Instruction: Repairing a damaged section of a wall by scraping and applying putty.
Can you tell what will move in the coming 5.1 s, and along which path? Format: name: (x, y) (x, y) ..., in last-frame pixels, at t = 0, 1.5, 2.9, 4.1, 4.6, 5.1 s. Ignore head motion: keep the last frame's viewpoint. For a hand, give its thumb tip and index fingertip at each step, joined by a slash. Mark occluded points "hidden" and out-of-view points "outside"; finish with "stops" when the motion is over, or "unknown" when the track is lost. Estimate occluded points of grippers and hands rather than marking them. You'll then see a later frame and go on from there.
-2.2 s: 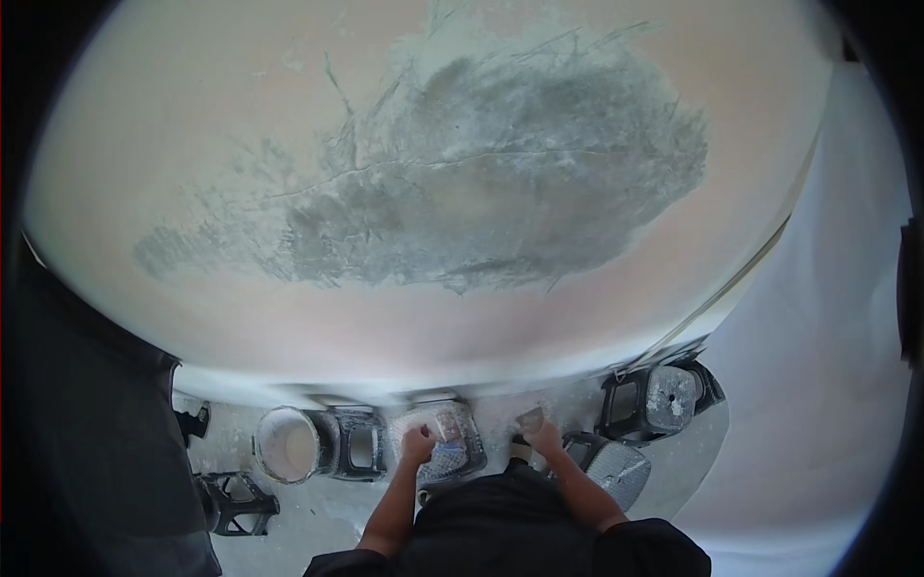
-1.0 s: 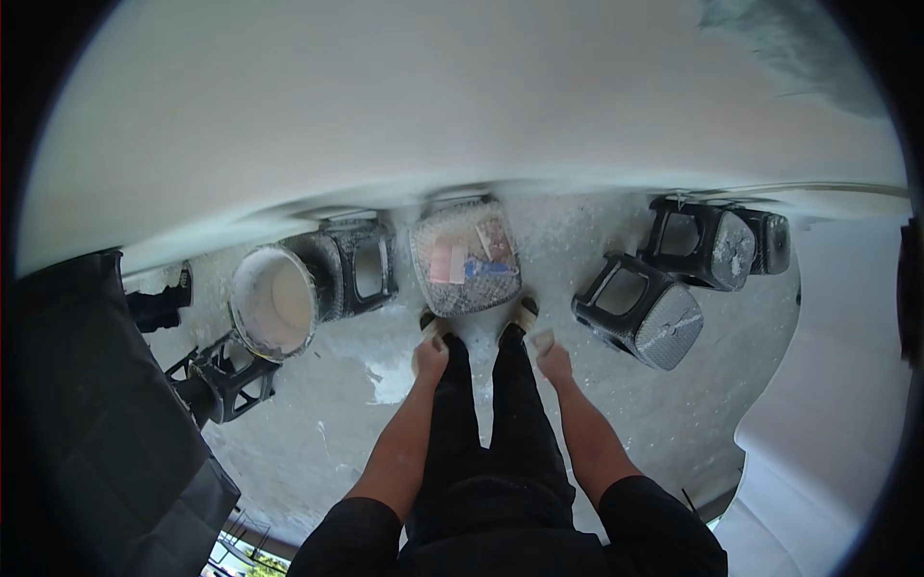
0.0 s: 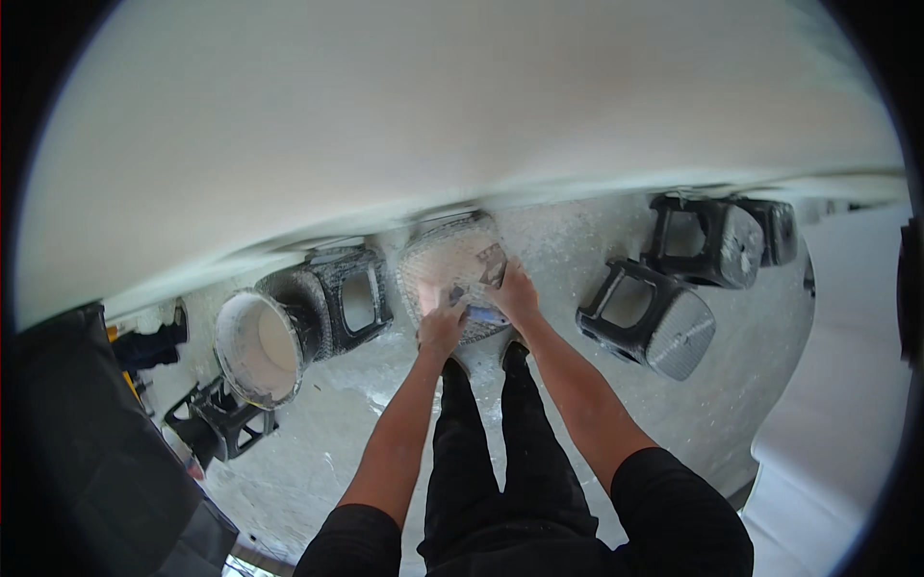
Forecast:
blue-handled putty knife with pink blade: (453, 306) (664, 337) (676, 345) stops
small brown putty-stained scraper: (492, 265) (696, 365) (690, 371) stops
left hand: (465, 318)/(463, 303) (657, 350)/(675, 350) (418, 384)/(414, 384) unknown
right hand: (485, 285)/(507, 266) (667, 369)/(674, 368) (603, 304)/(619, 291) unknown

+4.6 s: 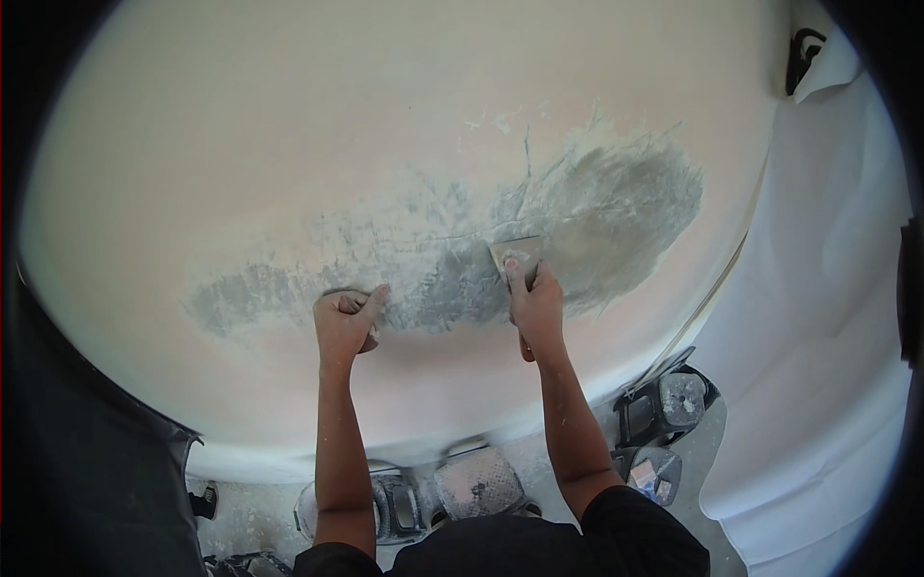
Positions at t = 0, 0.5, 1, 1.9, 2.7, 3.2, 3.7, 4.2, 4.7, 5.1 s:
wooden-handled metal putty knife: (520, 264) (513, 265) (434, 270) (375, 298) (371, 318) (362, 320) (379, 315) (371, 306) (375, 304) (378, 310)
dark brown-handled scraper: (364, 326) (364, 325) (298, 375) (284, 450) (302, 454) (296, 457) (295, 456) (308, 459) stops
left hand: (384, 289)/(376, 313) (385, 292)/(379, 316) (300, 337)/(302, 346) (277, 415)/(280, 421) (300, 420)/(303, 425) (294, 423)/(295, 427) (292, 424)/(294, 428) (309, 425)/(309, 430) stops
right hand: (510, 258)/(521, 276) (505, 258)/(513, 274) (420, 278)/(441, 284) (348, 310)/(372, 312) (352, 322)/(376, 331) (342, 319)/(365, 333) (361, 318)/(384, 336) (354, 313)/(378, 324) stops

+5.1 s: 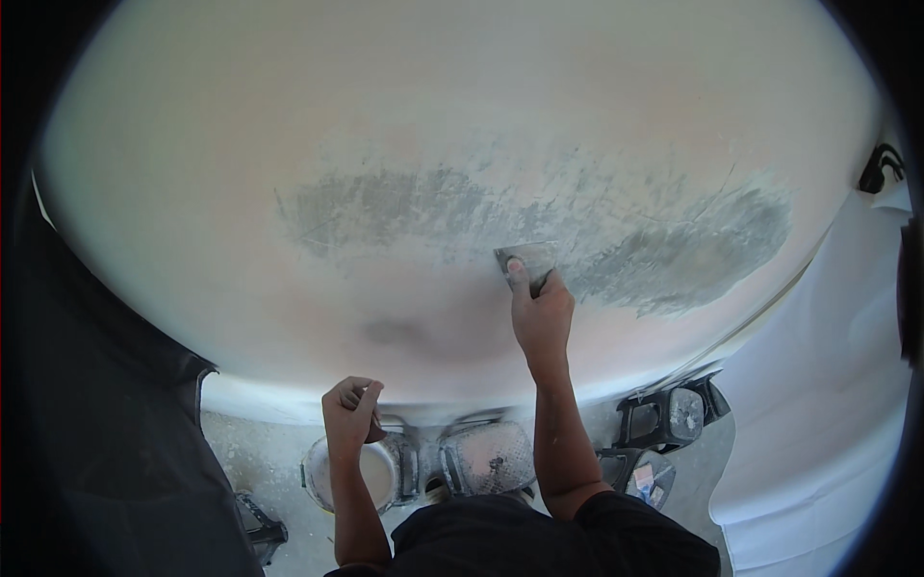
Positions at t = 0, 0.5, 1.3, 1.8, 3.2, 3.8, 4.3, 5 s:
wooden-handled metal putty knife: (530, 267) (540, 390) (592, 383) (592, 294) (577, 316) (570, 321) (561, 323) (557, 319)
dark brown-handled scraper: (372, 426) (374, 411) (481, 366) (422, 355) (429, 353) (425, 354) stops
left hand: (378, 384)/(378, 389) (399, 396)/(386, 376) (488, 363)/(481, 310) (431, 348)/(407, 303) (439, 346)/(406, 302) (431, 348)/(406, 305) stops
right hand: (510, 260)/(522, 281) (533, 390)/(542, 395) (578, 384)/(598, 389) (572, 304)/(600, 303) (562, 318)/(581, 324) (555, 315)/(563, 325) (549, 316)/(555, 322) (545, 314)/(551, 320)

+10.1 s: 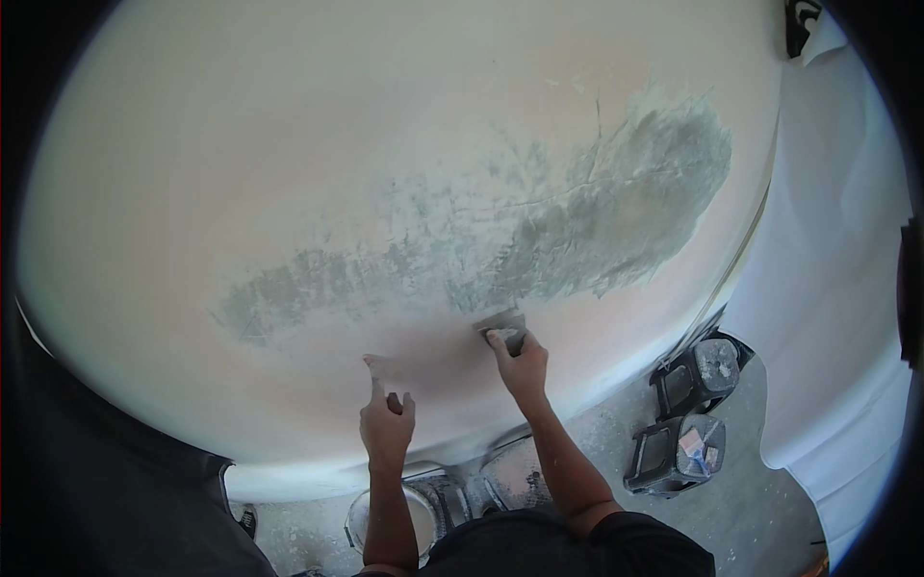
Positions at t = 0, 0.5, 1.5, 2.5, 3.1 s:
dark brown-handled scraper: (394, 404) (488, 379) (494, 372) stops
left hand: (406, 399)/(370, 364) (489, 339)/(491, 337) (477, 337)/(485, 338) stops

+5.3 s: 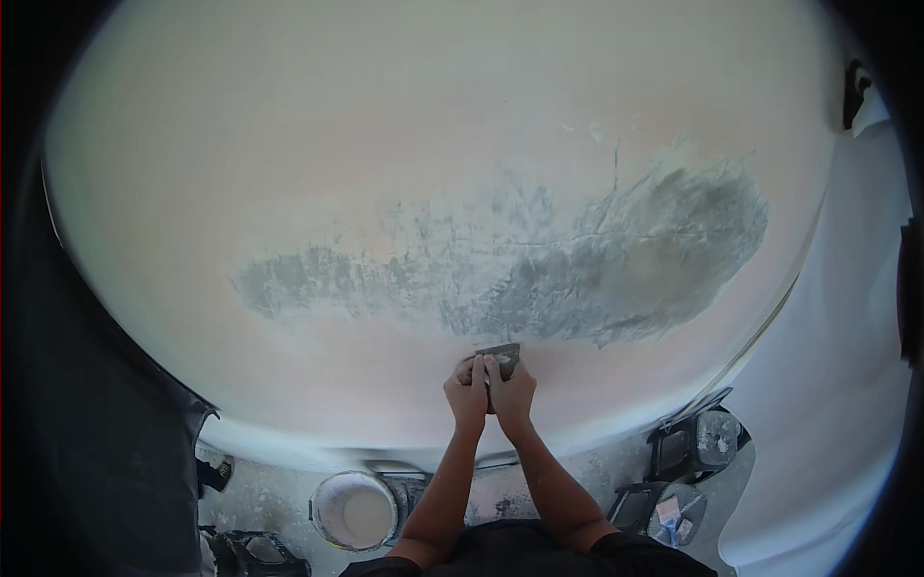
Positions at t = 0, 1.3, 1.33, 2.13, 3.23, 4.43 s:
left hand: (476, 359)/(483, 358) (476, 353)/(484, 356) (475, 353)/(483, 356) (474, 350)/(479, 352) (467, 341)/(476, 344) (478, 352)/(487, 354)

